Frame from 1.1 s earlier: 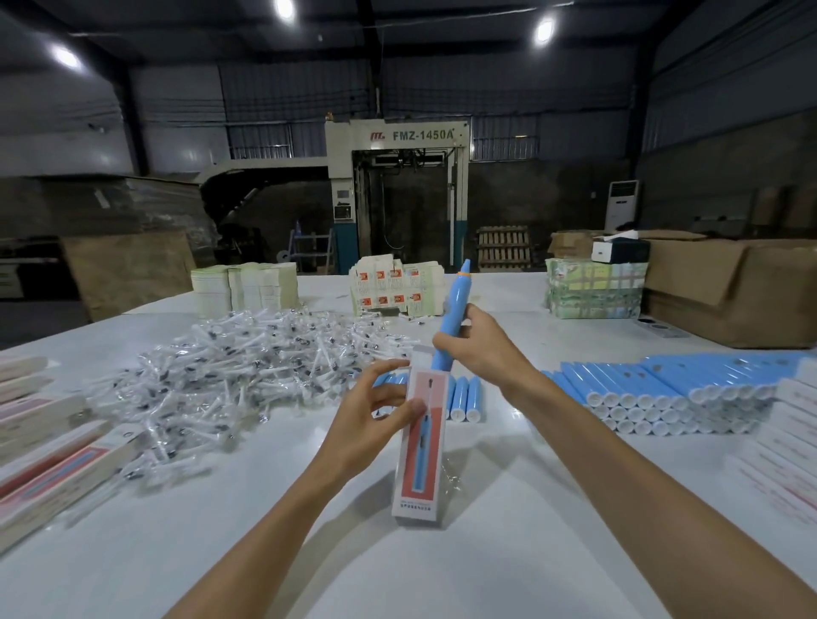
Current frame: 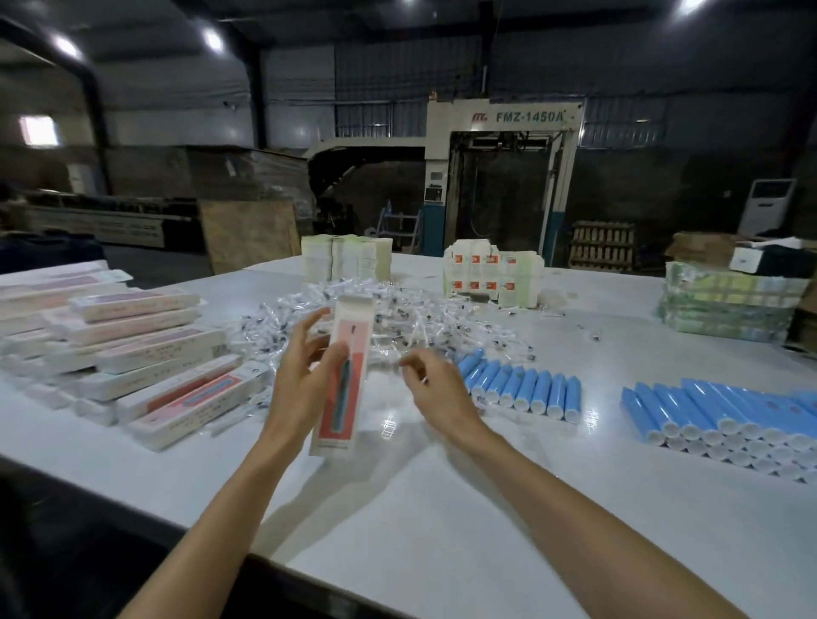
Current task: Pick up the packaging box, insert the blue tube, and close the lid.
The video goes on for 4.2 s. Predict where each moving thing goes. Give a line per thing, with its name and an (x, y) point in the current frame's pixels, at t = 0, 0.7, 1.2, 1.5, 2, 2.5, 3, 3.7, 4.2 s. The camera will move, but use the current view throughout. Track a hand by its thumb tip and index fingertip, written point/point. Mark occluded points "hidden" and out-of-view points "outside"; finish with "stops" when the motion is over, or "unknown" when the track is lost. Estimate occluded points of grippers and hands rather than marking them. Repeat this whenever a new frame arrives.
pink and white packaging box: (342, 382) (293, 399) (513, 391) (556, 409) (551, 416) (545, 410) (558, 448) (554, 455) (549, 452)
white brush head in clear wrapper: hidden hidden (621, 317) (594, 311) hidden hidden hidden hidden hidden
left hand: (341, 340)/(329, 306) (287, 358)/(272, 324) (513, 353)/(496, 320) (559, 373)/(535, 338) (549, 374)/(522, 334) (541, 371)/(522, 339) (555, 388)/(545, 364) (565, 400)/(544, 366) (563, 396)/(556, 356)
right hand: (407, 366)/(399, 367) (346, 394)/(342, 386) (598, 334)/(600, 330) (589, 312)/(610, 275) (535, 328)/(535, 311) (569, 347)/(570, 327) (566, 377)/(559, 373) (572, 364)/(557, 377) (583, 372)/(564, 379)

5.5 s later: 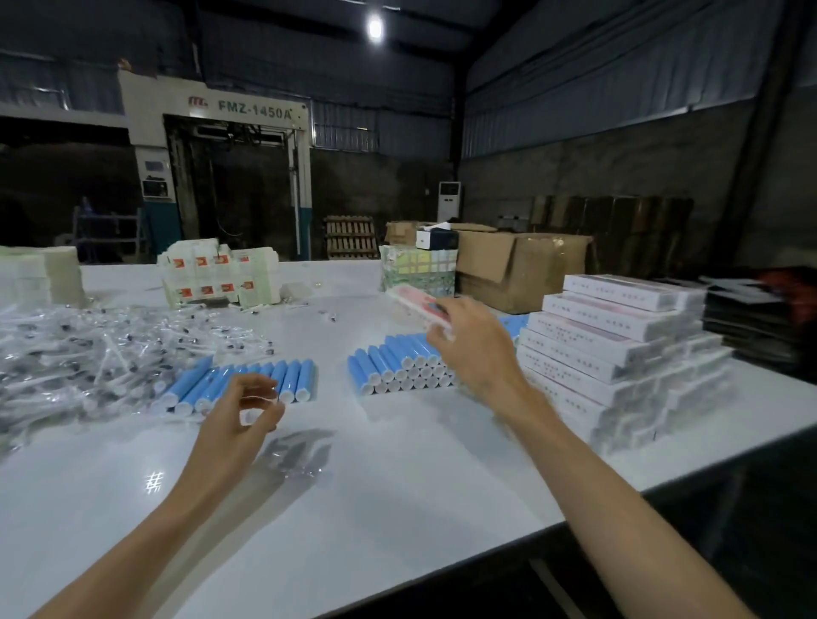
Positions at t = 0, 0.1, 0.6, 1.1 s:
pink and white packaging box: (425, 306) (482, 282) (572, 293) (584, 293)
left hand: (280, 402)/(274, 386) (286, 406)/(280, 389) (283, 421)/(292, 404) (284, 433)/(299, 423)
right hand: (436, 324)/(437, 303) (496, 296)/(501, 273) (575, 296)/(589, 286) (600, 301)/(615, 287)

